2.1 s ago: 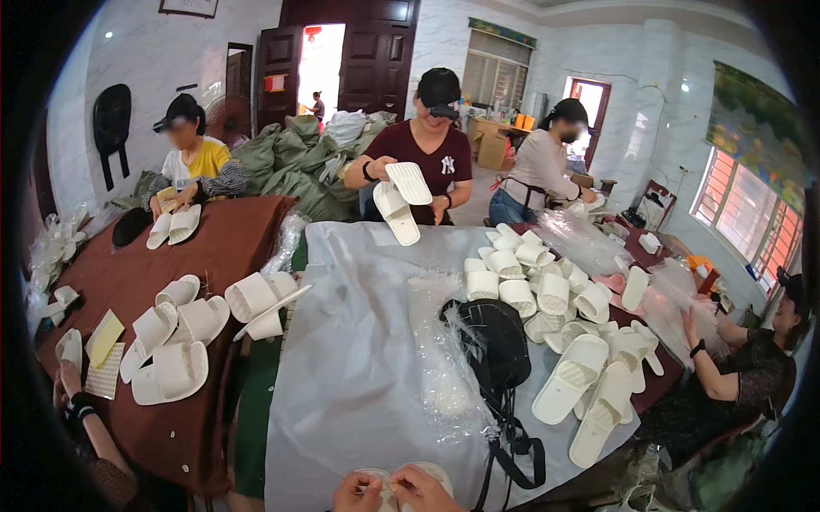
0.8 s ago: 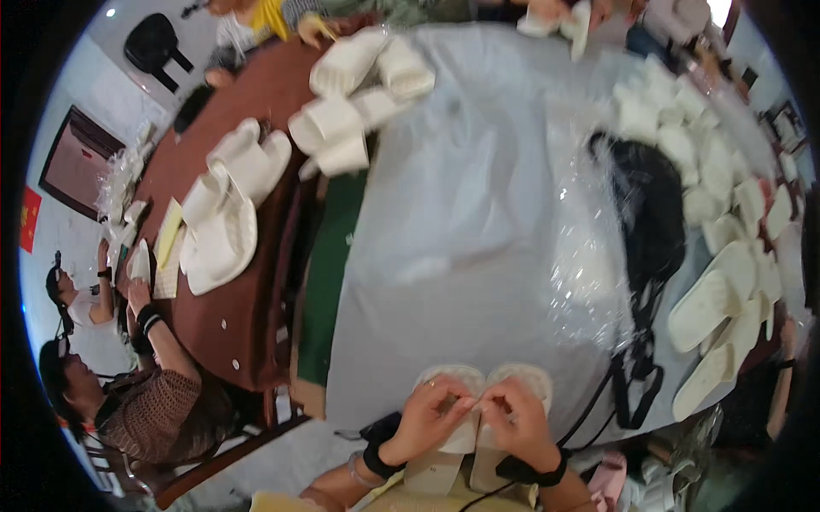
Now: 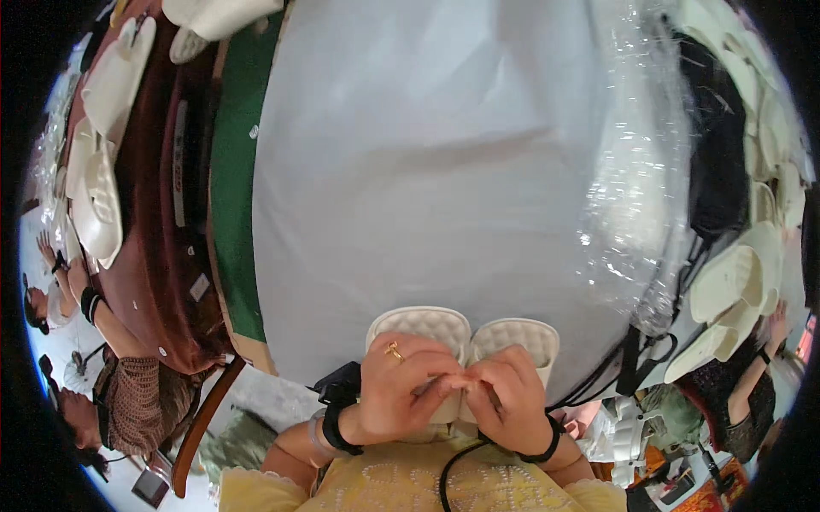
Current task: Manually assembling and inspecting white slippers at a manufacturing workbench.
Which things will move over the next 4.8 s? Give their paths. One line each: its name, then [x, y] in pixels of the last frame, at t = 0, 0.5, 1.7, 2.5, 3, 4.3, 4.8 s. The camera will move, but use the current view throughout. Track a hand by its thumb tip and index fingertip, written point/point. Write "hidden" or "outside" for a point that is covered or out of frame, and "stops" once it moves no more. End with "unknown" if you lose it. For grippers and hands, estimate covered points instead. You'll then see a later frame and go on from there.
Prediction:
white slipper: [418, 358] [456, 410] [748, 189] stops
white slipper: [511, 362] [550, 415] [773, 253] stops
white slipper: hidden hidden [99, 125] [109, 331] [442, 315] [397, 336] [397, 350]
white slipper: [99, 211] [99, 211] [134, 144] [227, 420] [534, 350] [503, 346] [503, 346]
thin clear plastic tie: [465, 379] [533, 461] hidden hidden hidden hidden hidden
thin clear plastic tie: hidden hidden hidden hidden hidden [659, 302] [494, 420]
left hand: [460, 381]/[451, 374] [380, 377]/[378, 371] [117, 151]/[113, 125] [211, 472]/[158, 414] [417, 411]/[405, 372] [464, 429]/[470, 412] [488, 413]/[508, 387]
right hand: [469, 380]/[470, 370] [521, 476]/[526, 467] [614, 469]/[618, 454] [546, 453]/[538, 437] [538, 380]/[586, 350] [661, 320]/[661, 312] [488, 454]/[487, 445]

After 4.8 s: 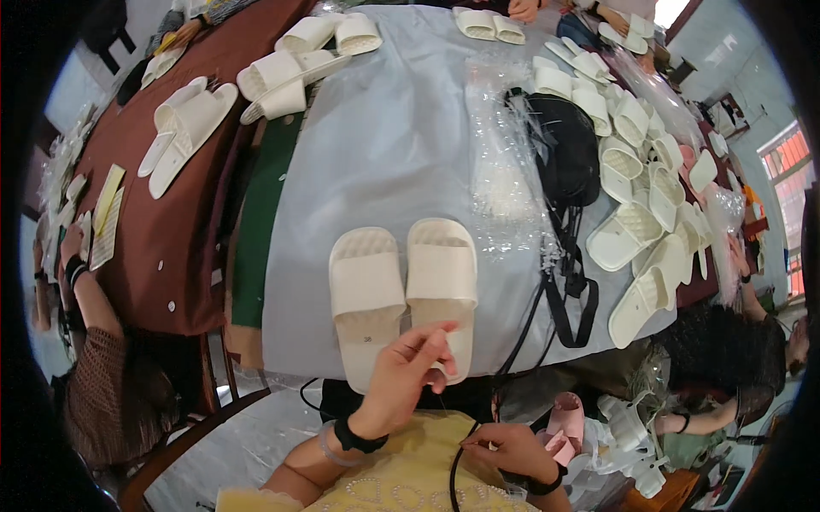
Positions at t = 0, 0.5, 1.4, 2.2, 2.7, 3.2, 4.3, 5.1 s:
white slipper: [368, 301] [368, 301] [368, 301] [368, 301] [364, 314] [366, 313] [384, 324] [384, 324]
white slipper: [441, 292] [441, 292] [444, 300] [450, 325] stops
thin clear plastic tie: [459, 384] [436, 384] [445, 280] [417, 237] [374, 286] [378, 286] [414, 263] [413, 283]
left hand: [440, 335]/[454, 328] [419, 386]/[436, 388] [448, 300]/[454, 307] [377, 349]/[383, 334] [372, 315]/[378, 315] [380, 313]/[381, 317] [402, 274]/[401, 259] [402, 283]/[405, 275]
right hand: [471, 449]/[467, 442] [517, 323]/[516, 316] [443, 256]/[443, 261] [436, 237]/[431, 229] [382, 257]/[383, 255] [375, 261]/[375, 267] [434, 276]/[424, 267] [420, 292]/[421, 282]

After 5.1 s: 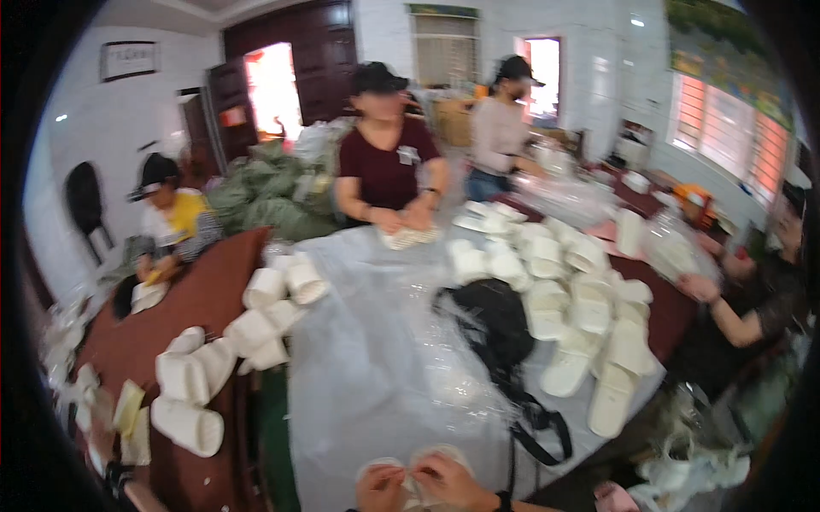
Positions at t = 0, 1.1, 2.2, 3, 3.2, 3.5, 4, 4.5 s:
left hand: [401, 474]/[401, 468] [399, 480]/[397, 474] [406, 479]/[403, 474] [408, 482]/[406, 477] [411, 482]/[407, 480] stops

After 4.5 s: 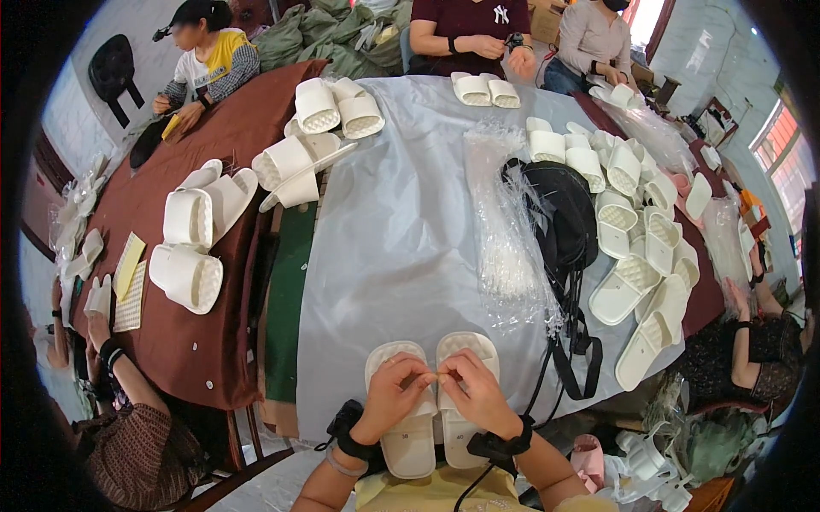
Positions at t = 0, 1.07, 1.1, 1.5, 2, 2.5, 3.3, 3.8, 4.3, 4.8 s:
white slipper: [402, 410] [402, 410] [402, 410] [402, 410] [402, 410] [433, 413] [643, 220] stops
white slipper: [468, 401] [468, 401] [468, 401] [468, 401] [468, 401] [501, 416] [669, 244] [669, 244] hidden hidden
white slipper: [187, 218] [187, 218] [187, 218] [187, 218] [187, 218] [187, 218] [187, 218] [185, 211] [176, 230] [419, 319]
white slipper: [186, 278] [186, 278] [186, 278] [186, 278] [186, 278] [186, 278] [186, 278] [193, 265] [197, 327] [462, 380]
thin clear plastic tie: [437, 374] [435, 372] [436, 372] [436, 370] [434, 370] [496, 396] hidden hidden hidden hidden
left hand: [433, 378]/[427, 376] [430, 374]/[427, 369] [429, 373]/[426, 369] [432, 373]/[429, 369] [432, 373]/[426, 371] [386, 384]/[387, 372] [200, 254]/[172, 239] [185, 227]/[176, 225] [152, 263]/[159, 256] [407, 392]/[415, 370]
right hand: [443, 377]/[444, 372] [446, 378]/[446, 369] [446, 378]/[446, 369] [445, 377]/[448, 368] [442, 377]/[445, 369] [503, 403]/[507, 398] [613, 327]/[640, 294] [621, 279]/[639, 269] [641, 288]/[646, 275] [510, 419]/[507, 388]

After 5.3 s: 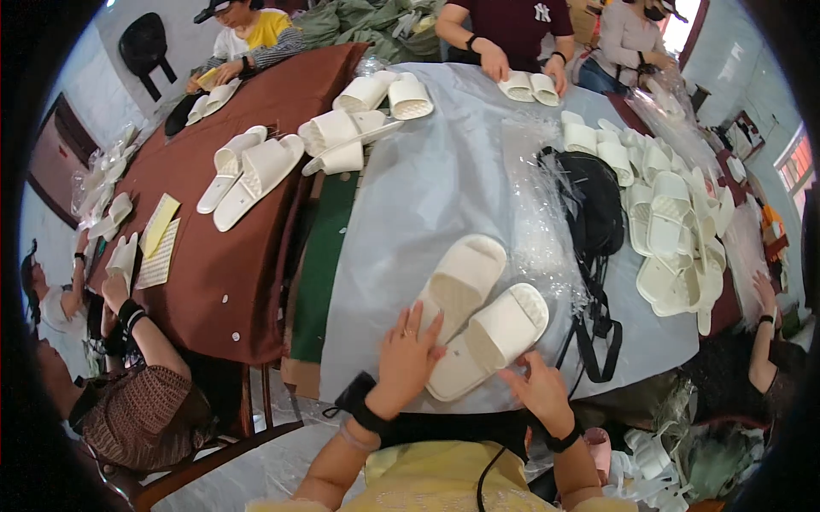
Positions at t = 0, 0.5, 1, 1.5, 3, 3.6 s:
white slipper: [455, 289] [421, 332] [419, 324] stops
thin clear plastic tie: hidden hidden [598, 310] [557, 339] [484, 310] [480, 307]
left hand: [445, 354]/[438, 316] [448, 411]/[426, 369] [459, 418]/[465, 377] [467, 414]/[467, 379] [467, 345]/[478, 348] [481, 339]/[489, 335]
right hand: [505, 373]/[518, 368] [510, 354]/[519, 356] [600, 317]/[606, 312] [559, 342]/[565, 342] [499, 279]/[497, 271] [478, 279]/[478, 274]

